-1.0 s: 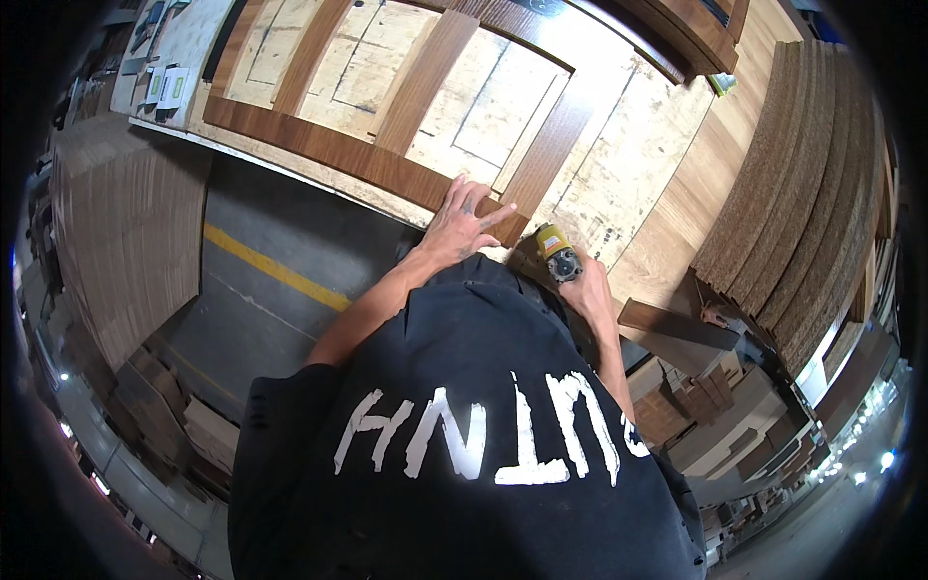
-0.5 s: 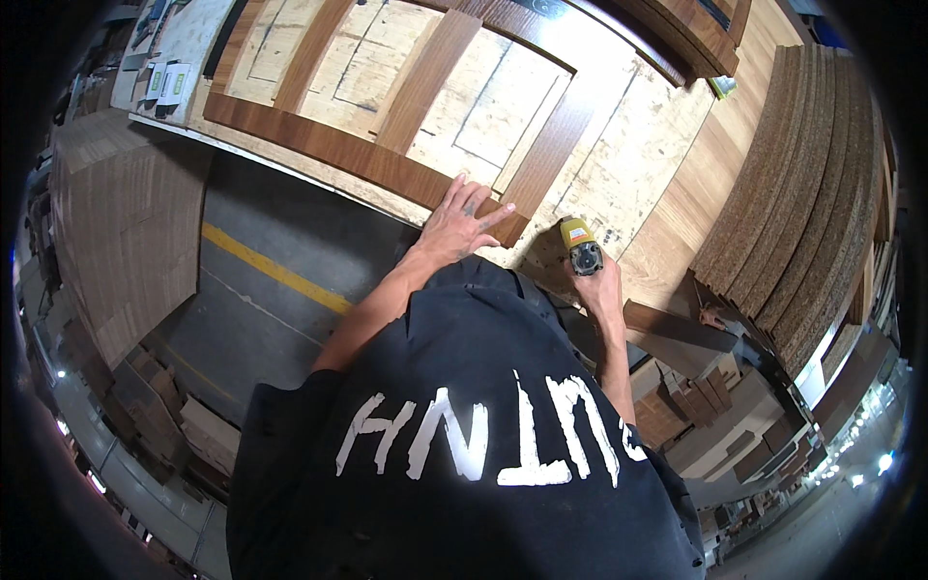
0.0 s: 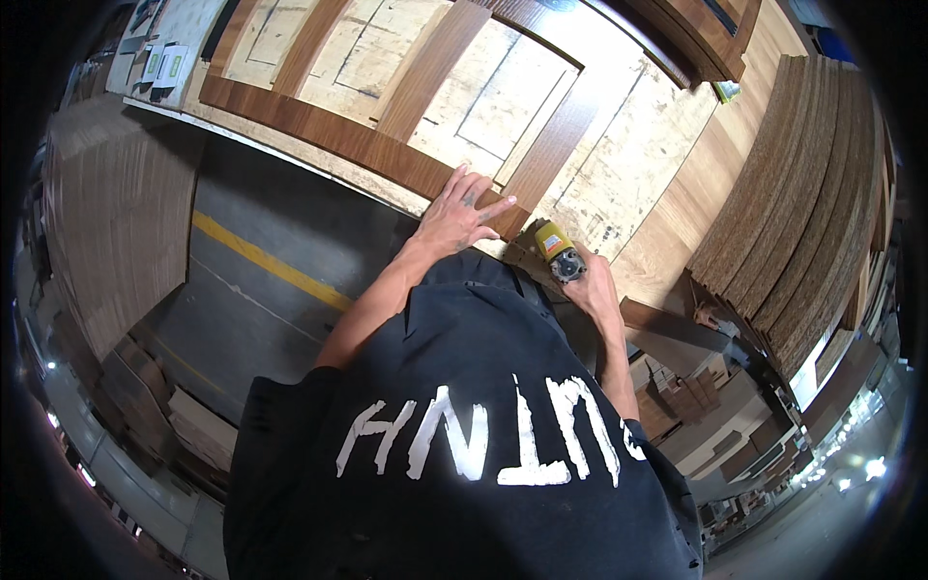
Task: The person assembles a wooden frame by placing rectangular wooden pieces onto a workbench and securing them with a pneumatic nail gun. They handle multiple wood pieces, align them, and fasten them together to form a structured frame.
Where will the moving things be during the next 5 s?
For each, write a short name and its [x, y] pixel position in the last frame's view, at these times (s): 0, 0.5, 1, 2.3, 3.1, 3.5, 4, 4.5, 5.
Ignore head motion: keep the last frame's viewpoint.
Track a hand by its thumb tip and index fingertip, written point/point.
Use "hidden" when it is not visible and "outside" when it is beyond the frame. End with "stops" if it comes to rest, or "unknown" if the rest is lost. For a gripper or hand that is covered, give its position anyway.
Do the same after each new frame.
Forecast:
yellow pneumatic nail gun: [560, 254] [576, 235] [596, 217] stops
left hand: [495, 237]/[517, 201] [496, 235]/[519, 199] [495, 235]/[518, 200] [491, 236]/[501, 191] [506, 238]/[509, 192] [508, 236]/[513, 186] [508, 235]/[511, 186] [505, 233]/[509, 191] [495, 236]/[504, 190]
right hand: [562, 269]/[564, 251] [569, 253]/[590, 227] [518, 238]/[541, 208] [527, 241]/[530, 217] [533, 235]/[530, 211] [537, 232]/[536, 204] [532, 232]/[534, 201] [527, 230]/[541, 202] [521, 243]/[533, 217]

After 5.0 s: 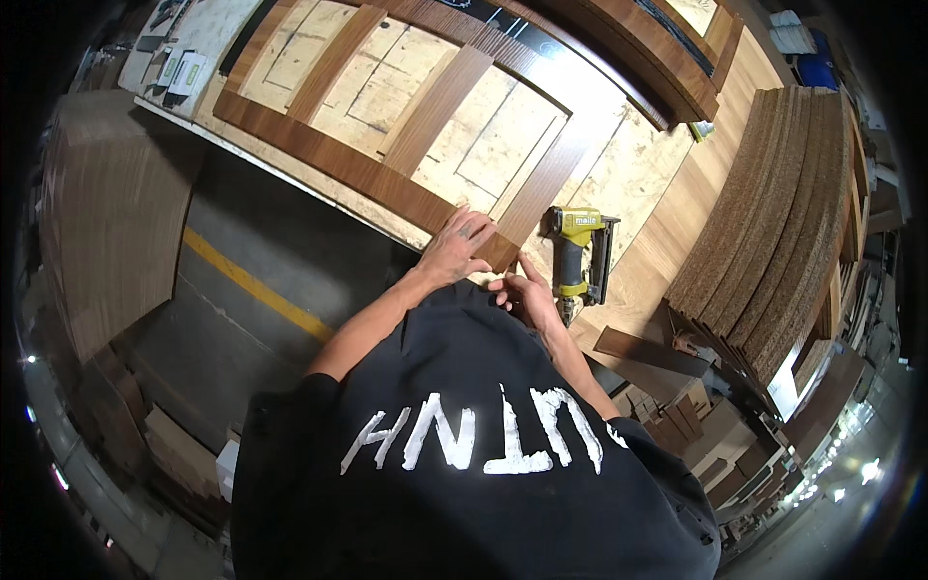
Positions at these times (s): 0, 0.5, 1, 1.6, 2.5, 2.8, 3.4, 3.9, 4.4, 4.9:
yellow pneumatic nail gun: [579, 249] [579, 249] [578, 238] [552, 262] [526, 266] [517, 262] [511, 265] [592, 241] [568, 229] [568, 229]
left hand: [485, 268]/[496, 225] [489, 267]/[497, 225] [490, 268]/[498, 224] [493, 265]/[502, 225] [490, 262]/[501, 224] [486, 260]/[502, 224] [485, 258]/[500, 223] [369, 169]/[366, 172] [320, 103]/[300, 82] [360, 59]/[338, 36]
right hand: [509, 275]/[520, 251] [518, 270]/[520, 249] [561, 249]/[611, 221] [551, 278]/[557, 268] [538, 284]/[546, 274] [532, 282]/[541, 268] [535, 278]/[541, 263] [556, 235]/[578, 225] [521, 220]/[556, 229] [539, 232]/[577, 239]

